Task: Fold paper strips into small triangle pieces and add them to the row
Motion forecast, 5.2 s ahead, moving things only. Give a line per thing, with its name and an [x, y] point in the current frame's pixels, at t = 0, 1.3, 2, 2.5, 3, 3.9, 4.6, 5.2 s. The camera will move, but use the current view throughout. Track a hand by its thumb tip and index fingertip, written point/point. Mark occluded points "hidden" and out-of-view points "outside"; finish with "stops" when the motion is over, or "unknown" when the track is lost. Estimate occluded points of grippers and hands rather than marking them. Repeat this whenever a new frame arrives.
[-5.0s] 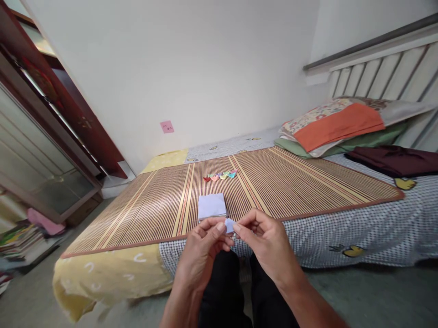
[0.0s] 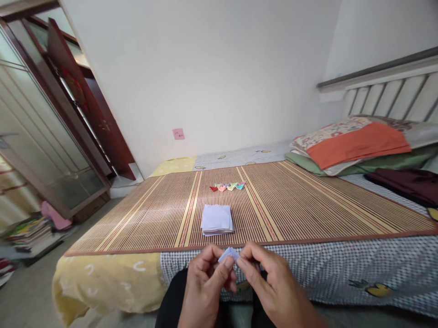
small folded lavender paper: [229, 255] [240, 270] [241, 271] [236, 263] [234, 259] [241, 255] [233, 257] [241, 262]
left hand: [235, 255]/[233, 270] [245, 261]/[240, 269] [242, 261]/[243, 278] [236, 258]/[237, 262] [230, 260]/[236, 265] [235, 256]/[247, 252] [235, 256]/[240, 254] [241, 263]/[250, 258]
right hand: [239, 257]/[245, 278] [249, 259]/[245, 269] [250, 257]/[244, 269] [253, 251]/[247, 259] [258, 251]/[247, 261] [258, 248]/[249, 256] [247, 253]/[236, 257] [252, 252]/[244, 260]

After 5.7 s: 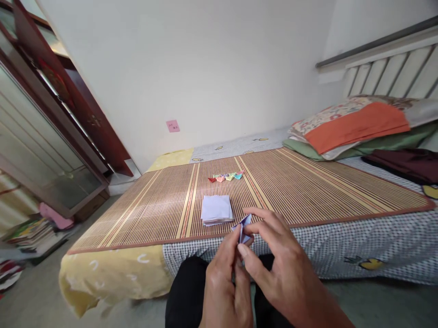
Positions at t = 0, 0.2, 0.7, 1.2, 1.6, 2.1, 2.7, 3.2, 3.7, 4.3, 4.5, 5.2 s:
small folded lavender paper: [244, 229] [246, 225] [244, 243] [243, 247] [241, 251] [242, 252] [246, 249] [249, 236] [242, 233] [244, 241] [239, 237] [245, 234]
left hand: [239, 259]/[244, 228] [246, 259]/[250, 228] [236, 244]/[250, 242] [234, 247]/[242, 249] [234, 249]/[245, 251] [236, 244]/[243, 254] [237, 243]/[245, 259] [239, 237]/[250, 243] [238, 236]/[248, 243] [235, 240]/[245, 248] [233, 243]/[244, 247] [237, 240]/[249, 242]
right hand: [247, 239]/[243, 238] [257, 230]/[249, 235] [255, 236]/[246, 239] [254, 240]/[246, 247] [250, 242]/[243, 253] [246, 240]/[238, 249] [258, 236]/[254, 247] [263, 231]/[255, 240] [261, 240]/[247, 245] [257, 234]/[252, 246] [255, 238]/[251, 246] [254, 234]/[246, 237]

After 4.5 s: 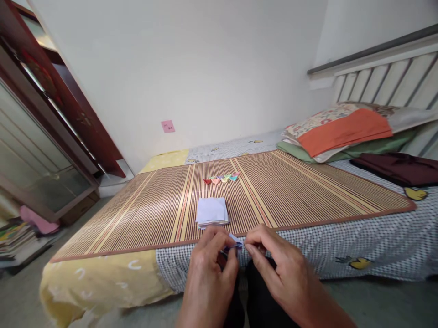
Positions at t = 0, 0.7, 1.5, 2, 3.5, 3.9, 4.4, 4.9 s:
small folded lavender paper: [235, 242] [241, 239] [247, 244] [251, 253] [232, 254] [227, 239] [223, 189] [216, 186]
left hand: [229, 248]/[240, 253] [233, 245]/[246, 248] [238, 249]/[252, 251] [241, 252]/[254, 253] [222, 237]/[244, 231] [224, 216]/[240, 224] [224, 180]/[230, 179] [215, 183]/[220, 176]
right hand: [252, 243]/[247, 251] [250, 239]/[242, 243] [258, 244]/[245, 241] [258, 248]/[250, 250] [240, 253]/[231, 259] [233, 237]/[232, 250] [228, 189]/[227, 192] [218, 184]/[215, 186]

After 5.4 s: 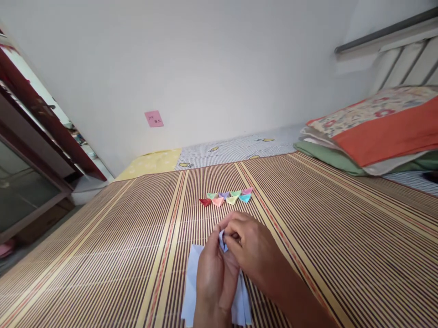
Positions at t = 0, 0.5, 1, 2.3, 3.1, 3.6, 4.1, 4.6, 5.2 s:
small folded lavender paper: [223, 241] [231, 247] [229, 241] [233, 236] [233, 239] [234, 239] [236, 238] [242, 250] [238, 246]
left hand: [221, 227]/[228, 222] [222, 221]/[235, 219] [225, 225]/[229, 218] [238, 238]/[238, 218] [232, 230]/[230, 220] [231, 226]/[234, 222] [227, 225]/[237, 222] [238, 228]/[246, 224] [244, 244]/[240, 219]
right hand: [232, 236]/[230, 245] [234, 240]/[232, 249] [235, 237]/[232, 236] [244, 234]/[244, 241] [246, 241]/[238, 245] [244, 240]/[242, 253] [250, 230]/[243, 240] [256, 242]/[236, 249] [255, 241]/[239, 249]

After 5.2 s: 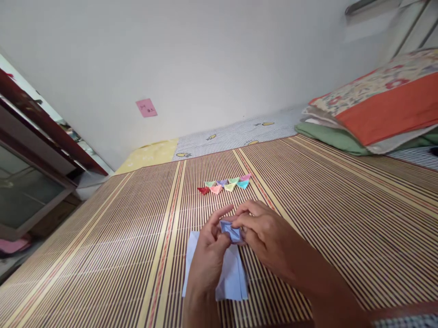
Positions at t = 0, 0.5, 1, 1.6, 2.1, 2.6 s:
small folded lavender paper: [232, 231] [233, 231] [237, 232] [232, 228] [229, 223] [232, 223]
left hand: [237, 230]/[234, 206] [236, 226]/[233, 205] [241, 228]/[240, 207] [228, 215]/[230, 211] [230, 216]/[233, 210] [227, 212]/[230, 209]
right hand: [249, 225]/[233, 234] [245, 226]/[237, 238] [246, 232]/[245, 241] [237, 219]/[232, 225] [234, 217]/[233, 228] [233, 219]/[227, 222]

